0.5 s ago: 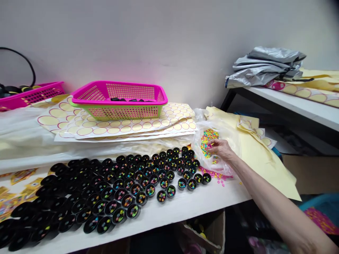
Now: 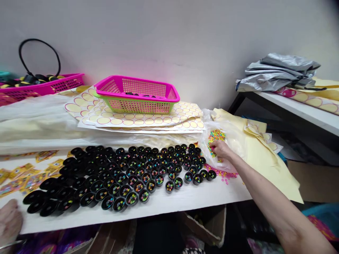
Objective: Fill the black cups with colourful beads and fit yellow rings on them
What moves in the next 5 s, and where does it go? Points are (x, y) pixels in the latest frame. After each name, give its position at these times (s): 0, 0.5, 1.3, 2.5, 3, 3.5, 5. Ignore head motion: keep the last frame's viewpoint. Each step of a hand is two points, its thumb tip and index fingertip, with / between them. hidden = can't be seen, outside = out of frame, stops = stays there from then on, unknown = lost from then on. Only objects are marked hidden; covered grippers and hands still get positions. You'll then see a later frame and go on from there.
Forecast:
small pink scoop cap: (213, 146) (193, 151) (86, 164) (222, 145) (211, 147) (189, 148) (221, 146)
right hand: (214, 150)/(215, 149) (190, 154)/(189, 146) (87, 168)/(83, 168) (222, 148)/(220, 149) (208, 147)/(210, 146) (187, 149)/(189, 144) (217, 146)/(217, 146)

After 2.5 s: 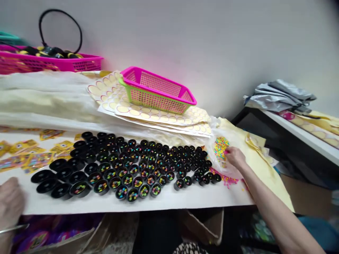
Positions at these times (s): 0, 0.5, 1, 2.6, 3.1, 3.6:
small pink scoop cap: (226, 152) (217, 152) (204, 149) (226, 152) (218, 150) (206, 150)
right hand: (226, 154)/(224, 155) (214, 151)/(215, 150) (202, 149)/(203, 145) (222, 152)/(222, 152) (216, 152)/(215, 151) (202, 153)/(203, 148)

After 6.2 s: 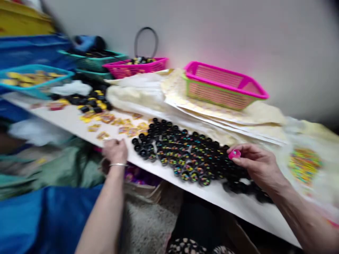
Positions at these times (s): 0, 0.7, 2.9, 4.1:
small pink scoop cap: (234, 155) (149, 148) (277, 150) (169, 121)
left hand: (122, 138)/(119, 141) (120, 142)/(119, 147) stops
right hand: (231, 159)/(232, 151) (152, 149)/(149, 152) (271, 154)/(272, 147) (169, 124)/(167, 123)

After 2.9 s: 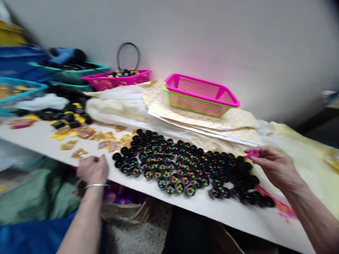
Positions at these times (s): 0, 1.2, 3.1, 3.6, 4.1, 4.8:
small pink scoop cap: (253, 154) (154, 133) (281, 170) (270, 163) (210, 152) (148, 137)
right hand: (247, 158)/(248, 151) (154, 136)/(152, 135) (284, 174)/(278, 172) (266, 166)/(265, 163) (210, 155)/(208, 150) (152, 138)/(150, 141)

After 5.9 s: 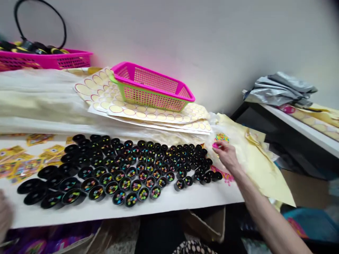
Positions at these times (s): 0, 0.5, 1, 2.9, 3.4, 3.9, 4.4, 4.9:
small pink scoop cap: (216, 146) (216, 148) (177, 148) (222, 151) (217, 147) (183, 156) (91, 139) (95, 139)
right hand: (212, 147)/(210, 146) (213, 149)/(214, 148) (176, 151)/(177, 144) (220, 152)/(218, 151) (213, 151)/(213, 149) (181, 161)/(179, 151) (89, 144)/(90, 143) (98, 140)/(95, 145)

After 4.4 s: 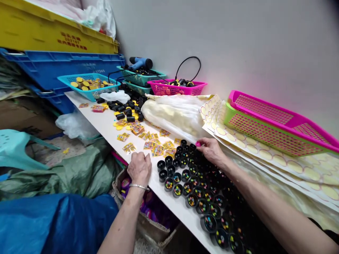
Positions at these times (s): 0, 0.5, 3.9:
small pink scoop cap: (199, 144) (197, 144) outside
left hand: (148, 154)/(145, 160) (147, 154)/(144, 162) (152, 145)/(148, 157)
right hand: (197, 147)/(196, 146) (200, 146)/(196, 148) outside

